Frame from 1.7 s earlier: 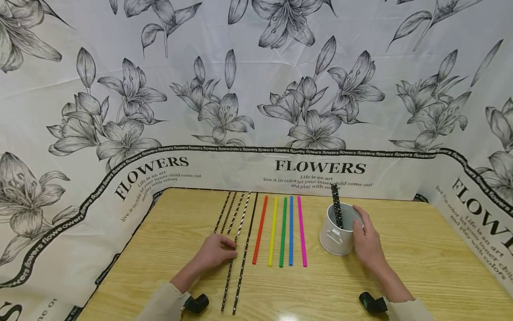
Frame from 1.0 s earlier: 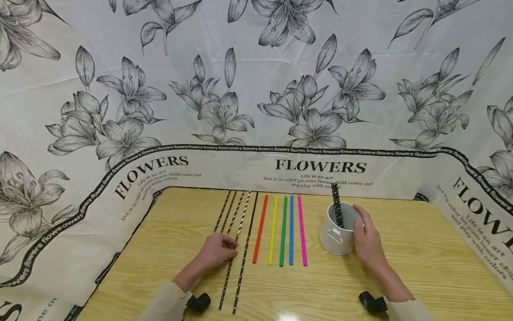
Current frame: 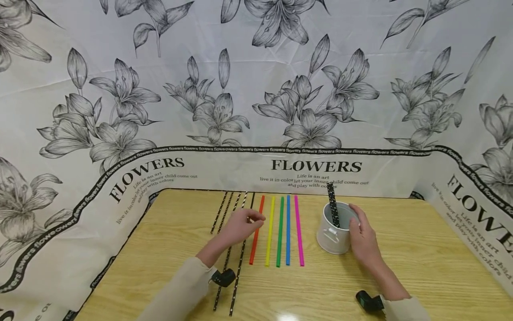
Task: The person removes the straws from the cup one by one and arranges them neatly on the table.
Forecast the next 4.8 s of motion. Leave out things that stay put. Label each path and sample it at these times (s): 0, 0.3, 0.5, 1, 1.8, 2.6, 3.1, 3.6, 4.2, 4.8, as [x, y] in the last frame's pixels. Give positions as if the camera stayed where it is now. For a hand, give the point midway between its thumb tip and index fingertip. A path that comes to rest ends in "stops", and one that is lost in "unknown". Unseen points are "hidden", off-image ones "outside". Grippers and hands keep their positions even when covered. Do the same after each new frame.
black patterned straw: [332, 206] [332, 206] [332, 206] [333, 206] [326, 201] [272, 191] [245, 215] [230, 235] [216, 256] [212, 270]
left hand: [273, 220] [300, 209] [315, 204] [339, 200] [332, 185] [276, 164] [256, 194] [245, 213] [234, 234] [230, 249]

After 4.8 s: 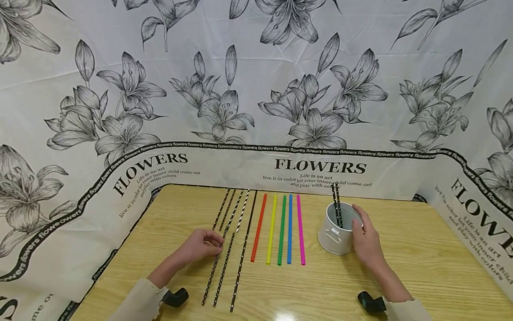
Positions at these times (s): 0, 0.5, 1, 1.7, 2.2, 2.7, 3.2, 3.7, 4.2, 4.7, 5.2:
left hand: [232, 245] [231, 250] [232, 251] [232, 250] [232, 250] [233, 241] [269, 219] [314, 210] [340, 203] [346, 201] [347, 197]

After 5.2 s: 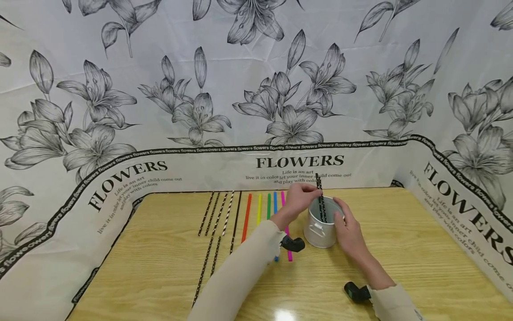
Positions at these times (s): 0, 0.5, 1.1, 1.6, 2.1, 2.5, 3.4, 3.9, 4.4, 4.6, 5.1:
black patterned straw: [320, 197] [299, 177] [244, 187] [222, 211] [210, 234] [200, 253] [192, 275] stops
left hand: [328, 190] [300, 160] [255, 167] [237, 193] [225, 219] [219, 235] [212, 255] stops

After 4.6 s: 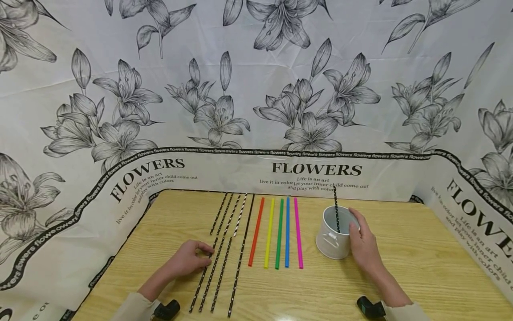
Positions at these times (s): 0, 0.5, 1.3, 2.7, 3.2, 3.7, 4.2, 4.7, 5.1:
black patterned straw: [337, 210] [337, 210] [337, 210] [337, 210] [337, 210] [341, 209] [332, 191] [294, 164] [262, 178]
left hand: [222, 256] [222, 255] [223, 245] [327, 207] [343, 206] [350, 205] [339, 178] [302, 151] [273, 163]

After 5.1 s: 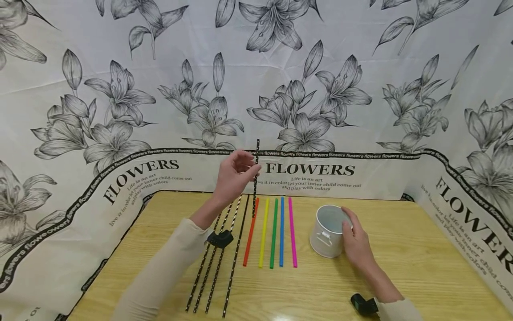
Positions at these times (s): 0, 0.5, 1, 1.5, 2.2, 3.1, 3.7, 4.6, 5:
black patterned straw: [256, 178] [225, 204] [205, 237] [191, 269] [183, 283] [189, 274] stops
left hand: [266, 163] [239, 189] [222, 220] [210, 248] [204, 264] [211, 257] stops

